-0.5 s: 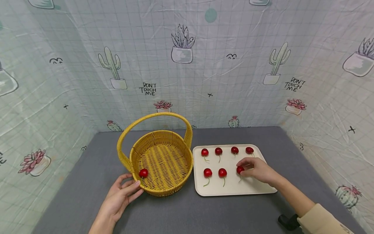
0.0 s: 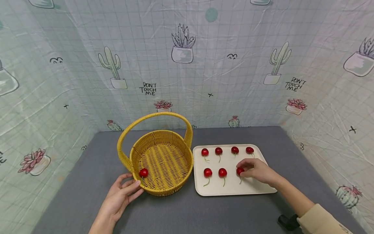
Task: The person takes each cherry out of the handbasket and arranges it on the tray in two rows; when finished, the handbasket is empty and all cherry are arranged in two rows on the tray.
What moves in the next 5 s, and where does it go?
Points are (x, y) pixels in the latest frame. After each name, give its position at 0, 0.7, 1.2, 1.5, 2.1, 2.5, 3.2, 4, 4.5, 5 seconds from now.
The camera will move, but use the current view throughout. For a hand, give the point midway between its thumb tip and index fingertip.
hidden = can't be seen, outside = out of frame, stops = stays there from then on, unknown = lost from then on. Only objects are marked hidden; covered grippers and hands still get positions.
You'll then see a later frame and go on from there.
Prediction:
right hand: (237, 173) (238, 172) (233, 164) (223, 162) (199, 161) (178, 162) (155, 173) (143, 174) (140, 175) (144, 175)

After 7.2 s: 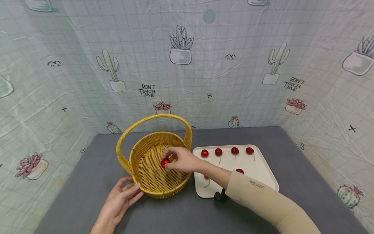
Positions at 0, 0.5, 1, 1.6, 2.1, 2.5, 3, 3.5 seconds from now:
bright red cherry with green stem: (165, 163) (178, 163) (193, 161) (219, 160) (237, 164) (248, 165) (256, 168) (256, 172)
right hand: (162, 163) (175, 164) (191, 161) (218, 162) (235, 165) (245, 165) (251, 168) (253, 173)

